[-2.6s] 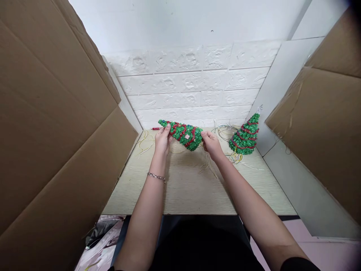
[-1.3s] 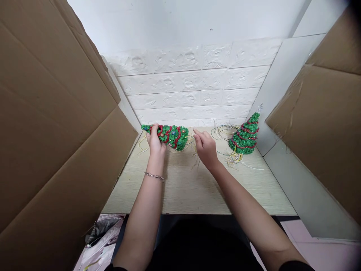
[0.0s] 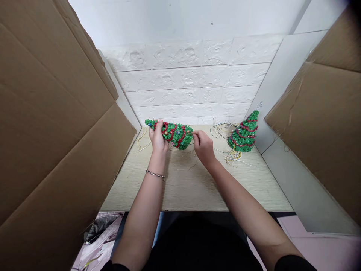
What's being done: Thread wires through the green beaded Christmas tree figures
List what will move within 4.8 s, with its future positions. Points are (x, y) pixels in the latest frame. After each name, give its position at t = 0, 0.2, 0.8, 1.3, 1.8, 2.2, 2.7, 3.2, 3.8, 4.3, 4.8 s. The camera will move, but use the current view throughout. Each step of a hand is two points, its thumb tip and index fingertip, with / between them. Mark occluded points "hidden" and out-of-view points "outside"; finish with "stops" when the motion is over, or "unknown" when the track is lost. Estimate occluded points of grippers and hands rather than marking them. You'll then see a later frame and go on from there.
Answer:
green beaded Christmas tree with red garland: (173, 134) (172, 134) (168, 132) (170, 134) (172, 134) (165, 133) (174, 135) (173, 134) (167, 131) (176, 134) (177, 133)
thin yellow, white and dark wires: (193, 138) (192, 139) (189, 137) (192, 139) (192, 137) (187, 139) (193, 144) (189, 144) (189, 139) (193, 151) (193, 146)
left hand: (162, 120)/(160, 123) (162, 120)/(159, 123) (155, 120)/(154, 125) (158, 121)/(156, 126) (160, 120)/(159, 124) (151, 121)/(151, 125) (164, 121)/(163, 125) (159, 120)/(162, 125) (150, 120)/(155, 124) (159, 118)/(165, 120) (161, 118)/(162, 115)
right hand: (195, 135)/(191, 135) (192, 137)/(187, 138) (186, 139)/(190, 139) (196, 135)/(193, 137) (189, 139)/(188, 133) (189, 139)/(189, 139) (189, 138)/(188, 141) (188, 139)/(186, 140) (191, 139)/(193, 143) stops

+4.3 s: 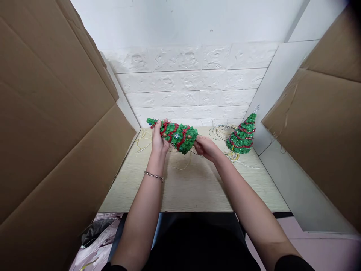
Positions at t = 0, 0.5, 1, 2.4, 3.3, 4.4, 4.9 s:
green beaded Christmas tree with red garland: (177, 135) (178, 134) (177, 132) hidden (170, 133) (168, 130) (169, 130)
thin yellow, white and dark wires: (193, 152) (193, 147) (195, 141) (171, 151) (186, 142) (187, 141) (191, 141)
left hand: (160, 119)/(165, 121) (162, 120)/(163, 117) (170, 123)/(164, 115) unknown
right hand: (191, 136)/(197, 144) (192, 138)/(195, 144) (192, 138)/(196, 144) (138, 112)/(132, 112) (184, 130)/(185, 134) (183, 129)/(185, 132) (186, 125)/(183, 128)

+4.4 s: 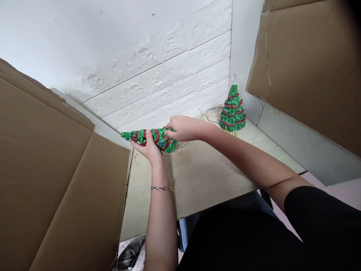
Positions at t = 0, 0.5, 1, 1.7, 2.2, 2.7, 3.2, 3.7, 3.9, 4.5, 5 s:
right hand: (167, 133)/(171, 135) (168, 128)/(167, 131) (166, 127)/(166, 129) (170, 134)/(171, 135) (167, 126)/(168, 128) (164, 131)/(166, 132) (165, 133)/(167, 133) (167, 130)/(169, 131) (168, 130)/(169, 132) (168, 116)/(173, 125) (173, 122)/(173, 127)

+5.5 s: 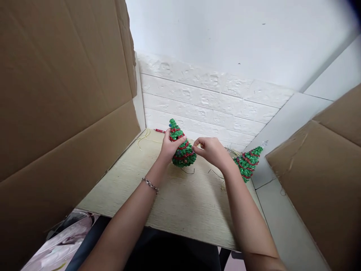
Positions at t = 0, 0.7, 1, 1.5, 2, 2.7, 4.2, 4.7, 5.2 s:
left hand: (187, 138)/(179, 131) (189, 140)/(181, 132) (186, 137)/(179, 132) (183, 135)/(176, 132) (181, 135)/(174, 133) (178, 133)/(172, 132) (183, 134)/(176, 133) (182, 134)/(174, 133) (180, 133)/(173, 131)
right hand: (195, 147)/(194, 150) (192, 150)/(191, 153) (189, 148)/(188, 150) (188, 146)/(187, 147) (186, 147)/(187, 149) (196, 148)/(196, 154) (185, 154)/(191, 162) (187, 160)/(194, 167) (181, 148)/(191, 157)

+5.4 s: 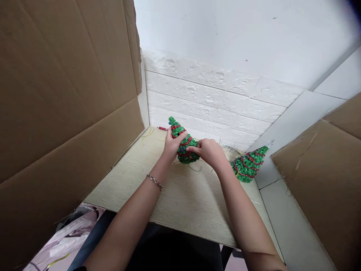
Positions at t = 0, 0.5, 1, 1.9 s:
green beaded Christmas tree with red garland: (184, 142) (186, 144) (176, 137) (165, 137)
thin yellow, white and dark wires: (195, 165) (201, 172) (194, 156) (166, 164)
left hand: (186, 132)/(180, 129) (184, 131)/(183, 130) (171, 124)/(166, 124) (172, 130)/(160, 121)
right hand: (186, 145)/(198, 153) (191, 139)/(182, 134) (196, 133)/(185, 134) (162, 170)/(163, 173)

